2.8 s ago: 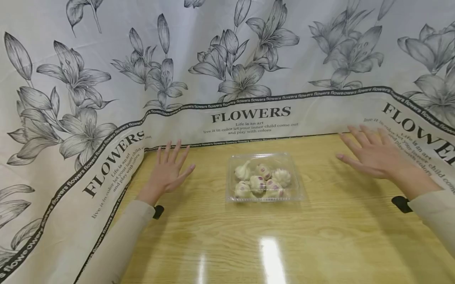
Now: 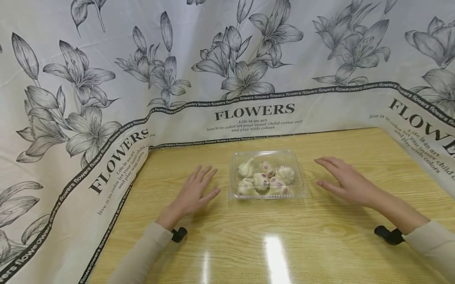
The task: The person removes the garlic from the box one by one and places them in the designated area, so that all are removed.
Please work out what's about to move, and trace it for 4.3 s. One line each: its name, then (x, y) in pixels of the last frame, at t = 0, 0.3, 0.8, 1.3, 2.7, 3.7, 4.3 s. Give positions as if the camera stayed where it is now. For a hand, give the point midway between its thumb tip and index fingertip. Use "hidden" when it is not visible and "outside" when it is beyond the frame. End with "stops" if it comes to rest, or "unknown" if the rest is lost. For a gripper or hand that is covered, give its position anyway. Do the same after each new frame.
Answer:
left hand: (225, 178) (227, 179) (230, 186) (235, 192) (239, 200) (239, 204) (239, 205)
right hand: (322, 171) (319, 174) (316, 183) (314, 189) (311, 192) (313, 202) (311, 201)

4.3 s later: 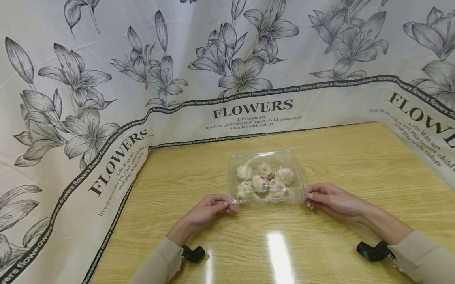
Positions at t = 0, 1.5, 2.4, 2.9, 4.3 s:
left hand: (238, 203) (240, 206) (240, 205) (239, 203) (235, 180)
right hand: (310, 197) (310, 196) (312, 199) (313, 185) (286, 184)

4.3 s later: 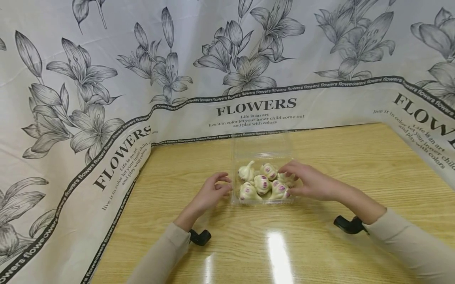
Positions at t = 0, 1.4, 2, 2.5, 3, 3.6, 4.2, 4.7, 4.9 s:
garlic bulb: (279, 191) (277, 190) (276, 188) (277, 186) (282, 176) (297, 167) (311, 162) (317, 160) (319, 158)
right hand: (289, 183) (281, 188) (282, 188) (283, 184) (288, 174) (301, 168) (314, 162) (319, 158) (321, 156)

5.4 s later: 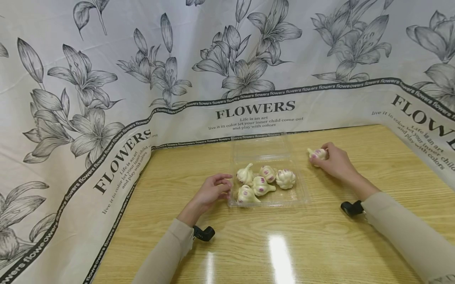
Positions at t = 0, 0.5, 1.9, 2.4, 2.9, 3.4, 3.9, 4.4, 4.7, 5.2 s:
garlic bulb: (286, 179) (286, 179) (286, 179) (286, 179) (286, 179) (284, 181) (284, 179) (292, 173) (299, 169) (311, 166)
right hand: (321, 153) (318, 155) (329, 158) (310, 169) (295, 176) (289, 182) (289, 180) (298, 173) (304, 169) (315, 166)

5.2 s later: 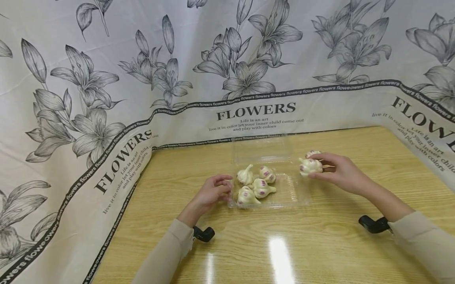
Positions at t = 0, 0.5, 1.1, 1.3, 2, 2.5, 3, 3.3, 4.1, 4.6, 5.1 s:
garlic bulb: (311, 167) (325, 161) (338, 152) stops
right hand: (315, 167) (330, 159) (341, 150) (342, 151) (341, 152) (343, 152) (346, 151) (350, 150) (326, 157) (302, 168) (284, 172)

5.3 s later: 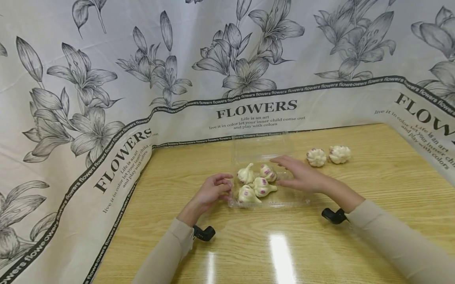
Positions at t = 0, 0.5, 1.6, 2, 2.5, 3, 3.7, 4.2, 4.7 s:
garlic bulb: (268, 173) (268, 173) (270, 177) (272, 178) (274, 178) (276, 179) (276, 175) (276, 173) (277, 169)

